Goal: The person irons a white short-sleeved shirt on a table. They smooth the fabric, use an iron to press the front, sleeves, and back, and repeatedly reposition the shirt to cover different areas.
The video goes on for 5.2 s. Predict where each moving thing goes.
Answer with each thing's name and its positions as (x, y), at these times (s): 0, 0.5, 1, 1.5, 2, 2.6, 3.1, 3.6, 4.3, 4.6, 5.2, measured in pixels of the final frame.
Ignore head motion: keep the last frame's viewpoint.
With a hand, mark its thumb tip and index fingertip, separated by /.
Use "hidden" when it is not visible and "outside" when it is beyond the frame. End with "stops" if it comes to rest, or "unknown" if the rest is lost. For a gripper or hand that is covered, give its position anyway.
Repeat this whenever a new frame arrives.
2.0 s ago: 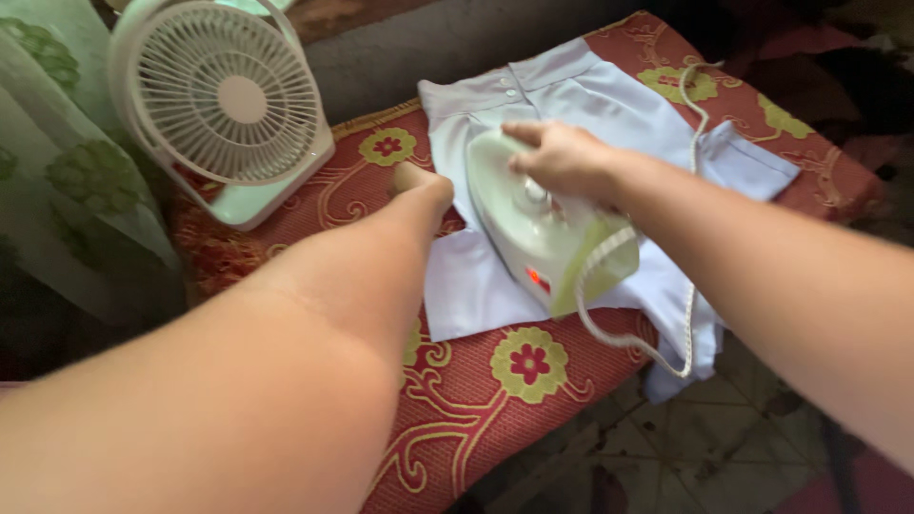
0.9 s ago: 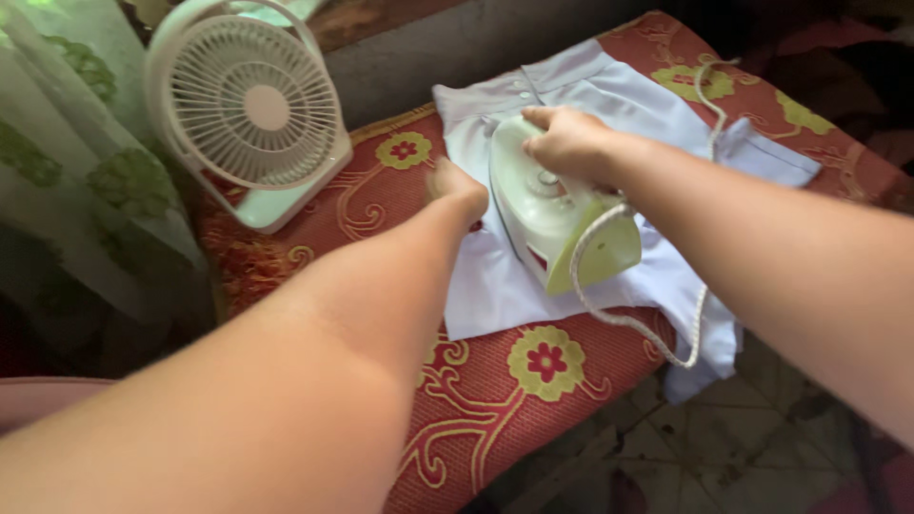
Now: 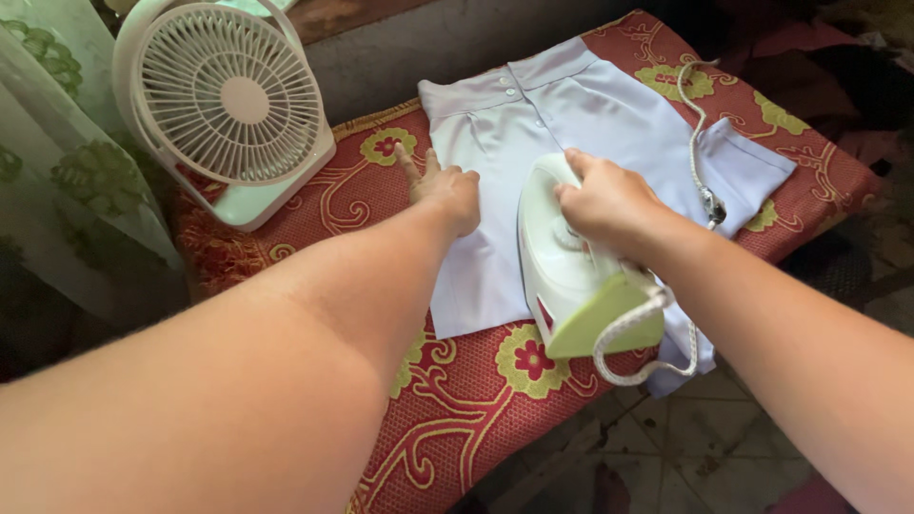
white short-sleeved shirt: (586, 143) (586, 143) (586, 143) (586, 143) (586, 143) (611, 123) (616, 171) (620, 134) (592, 178) (619, 163) (619, 163)
white and green clothes iron: (586, 264) (581, 256) (532, 210) (593, 329) (664, 368) (590, 252) (651, 350) (592, 254) (820, 502) outside outside
left hand: (450, 206)/(466, 187) (447, 201)/(460, 181) (433, 223)/(432, 189) (459, 235)/(451, 187) (444, 260)/(439, 246) (446, 263)/(424, 233) (455, 237)/(428, 221) (443, 236)/(418, 218) (498, 242)/(475, 220) (527, 256)/(505, 234) (652, 104)/(613, 80)
right hand: (562, 189)/(574, 148) (552, 182)/(553, 140) (506, 146)/(495, 105) (555, 229)/(552, 175) (581, 261)/(561, 207) (527, 191)/(498, 147) (579, 255)/(560, 202) (565, 172)/(556, 129) (663, 337)/(638, 263) (849, 376)/(800, 277) outside

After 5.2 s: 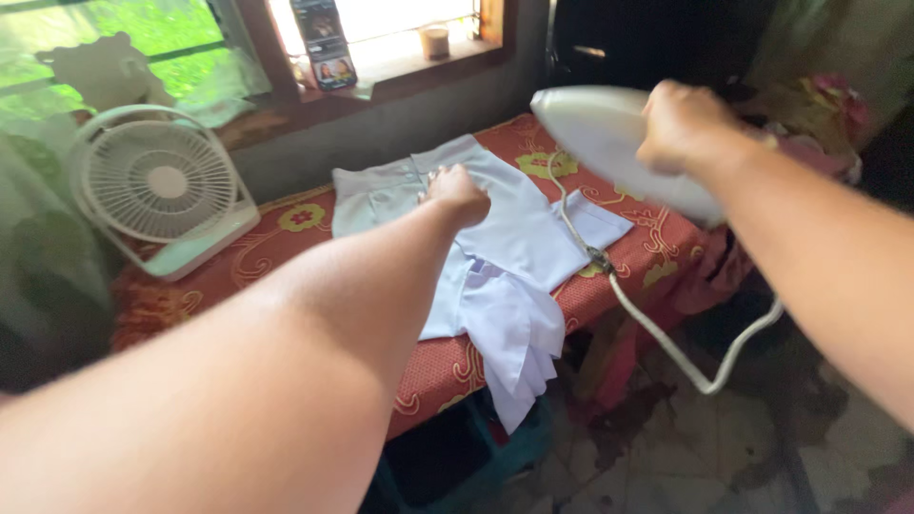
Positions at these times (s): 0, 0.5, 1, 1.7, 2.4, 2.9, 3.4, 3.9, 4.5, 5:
white short-sleeved shirt: (486, 250) (486, 250) (486, 250) (486, 250) (486, 250) (475, 235) (475, 235) (444, 239) (422, 248) (436, 231)
white and green clothes iron: (628, 143) (587, 56) (533, 79) (554, 70) stops
left hand: (482, 189)/(458, 171) (516, 162)/(501, 135) (472, 175)/(444, 155) (518, 200)/(524, 209) (522, 227)/(523, 238) (457, 321)/(461, 290) (474, 288)/(476, 280) (384, 249)/(383, 239) (329, 263)/(323, 243) (425, 274)/(420, 262)
right hand: (650, 149)/(651, 107) (594, 85)/(604, 57) (528, 114)/(538, 77) (567, 148)/(560, 147) (624, 221)/(618, 206) (567, 276)/(550, 264) (562, 271)/(553, 263) (542, 283)/(534, 259) (530, 258)/(537, 252) (544, 197)/(543, 193)

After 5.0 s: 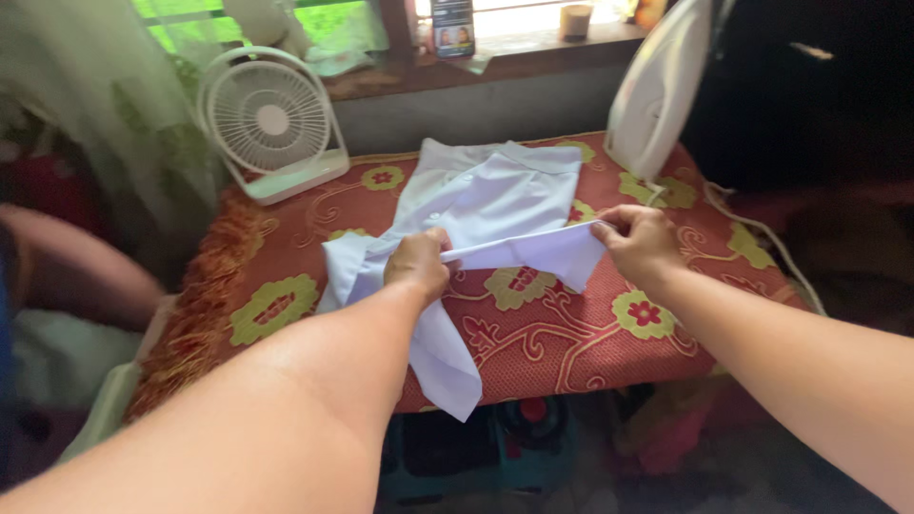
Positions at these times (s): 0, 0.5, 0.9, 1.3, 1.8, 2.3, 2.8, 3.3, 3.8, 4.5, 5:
white short-sleeved shirt: (471, 228) (487, 222) (506, 238) (360, 365) outside (417, 305) (449, 253) (460, 236) (495, 250) stops
white and green clothes iron: (657, 89) (657, 89) (657, 89) (657, 89) (657, 89) (657, 89) (657, 89) (657, 89) (657, 89) (624, 109) (627, 120)
left hand: (446, 266)/(447, 253) (444, 285)/(436, 256) (434, 237)/(438, 221) (184, 157)/(199, 155) (92, 152)/(88, 126) (376, 152)/(361, 148) (438, 178)/(415, 148) (461, 147)/(460, 133) (509, 192)/(495, 164) (561, 193)/(556, 166) (564, 194)/(560, 166)
right hand: (594, 226)/(597, 222) (611, 153)/(623, 151) (668, 110)/(675, 119) outside/(713, 19) (677, 87)/(698, 108) (579, 142)/(591, 152) (560, 160)/(571, 162) (565, 158)/(575, 158) (539, 189)/(557, 167) (645, 126)/(673, 114) (632, 90)/(642, 100)

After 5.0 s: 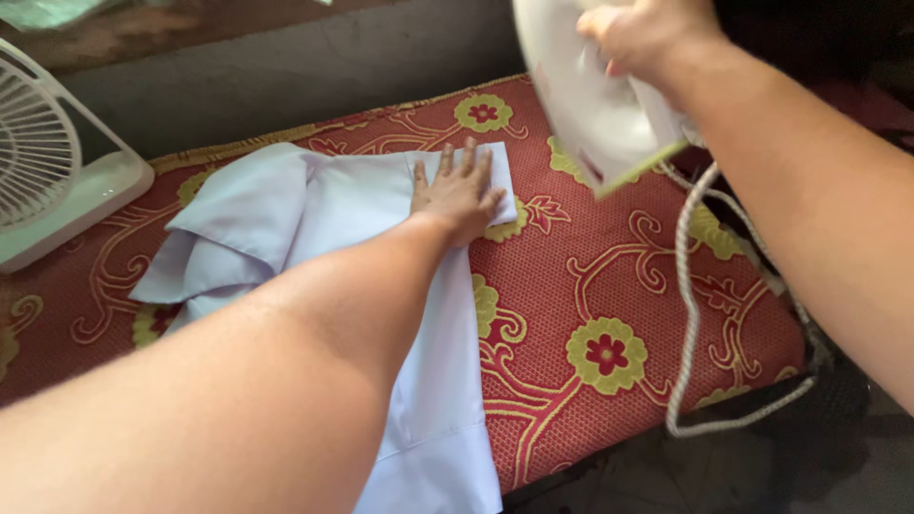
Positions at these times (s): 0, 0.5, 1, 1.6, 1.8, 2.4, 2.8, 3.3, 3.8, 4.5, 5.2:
white short-sleeved shirt: (428, 321) (428, 321) (428, 321) (428, 321) (428, 321) (428, 321) (428, 321) (398, 349) (403, 359) (429, 327) (352, 356)
white and green clothes iron: (600, 93) (545, 210) (520, 211) (503, 193) (559, 220) (584, 156) (608, 160) (617, 180) (617, 180) (638, 161) (410, 253)
left hand: (497, 194)/(485, 149) (424, 211)/(403, 173) (423, 219)/(400, 182) (425, 214)/(407, 172) (437, 194)/(405, 162) (446, 198)/(410, 162) (458, 221)/(438, 181) (431, 238)/(429, 201) (444, 275)/(428, 222) (466, 210)/(435, 158) (275, 167)/(291, 145)
right hand: (584, 27)/(600, 43) (494, 164)/(521, 142) (466, 166)/(491, 145) (460, 148)/(485, 127) (514, 172)/(543, 149) (548, 108)/(579, 91) (576, 101)/(616, 64) (477, 290)/(515, 308) (505, 320)/(515, 303) (629, 139)/(660, 126) (400, 203)/(439, 190)

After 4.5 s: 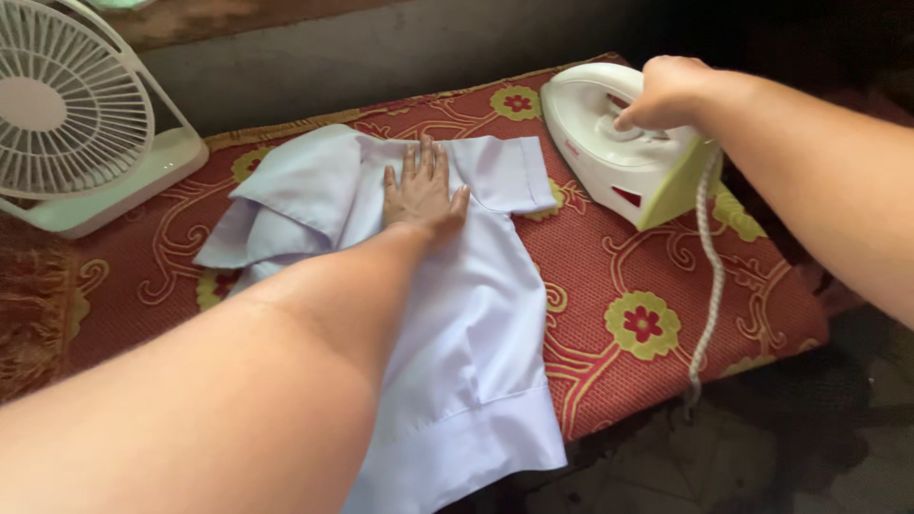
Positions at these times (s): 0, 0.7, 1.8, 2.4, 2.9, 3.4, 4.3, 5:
white short-sleeved shirt: (428, 300) (356, 322) (277, 343) (266, 324) (335, 332) (335, 332) (188, 384) (194, 395)
white and green clothes iron: (626, 143) (424, 210) (365, 227) (386, 147) (616, 183) (636, 209) stops
left hand: (466, 189)/(438, 139) (285, 141)/(301, 121) (266, 163)/(284, 148) (273, 167)/(286, 149) (406, 236)/(411, 217) (330, 245)/(335, 221) (11, 242)/outside outside
right hand: (617, 126)/(646, 115) (409, 172)/(445, 162) (353, 187)/(367, 147) (373, 100)/(387, 82) (606, 152)/(628, 143) (509, 147)/(516, 101) (179, 192)/(142, 170) (276, 192)/(259, 167)

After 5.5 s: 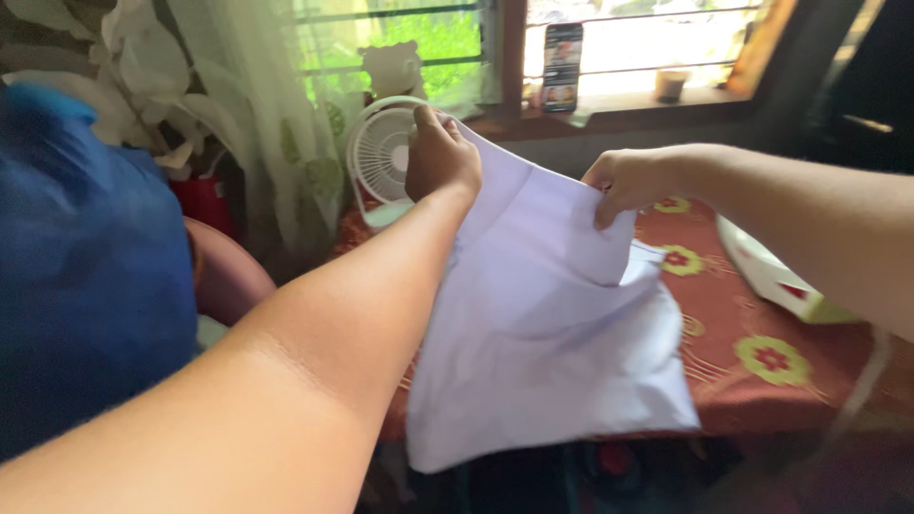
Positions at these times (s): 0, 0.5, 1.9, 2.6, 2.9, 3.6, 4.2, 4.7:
white short-sleeved shirt: (543, 293) (773, 384) outside (477, 325) (568, 304) (574, 312) (569, 329) (588, 321)
left hand: (449, 122)/(438, 119) (574, 65)/(534, 64) (342, 137)/(322, 144) (423, 100)/(421, 116) (555, 163)/(552, 172) (538, 204)/(535, 201) (542, 223)/(529, 217) (622, 237)/(606, 214)
right hand: (601, 228)/(581, 213) (811, 221)/(802, 177) (686, 341)/(694, 326) (536, 208)/(529, 224) (622, 249)/(618, 260) (612, 232)/(611, 232) (573, 241)/(584, 216) (719, 222)/(742, 205)

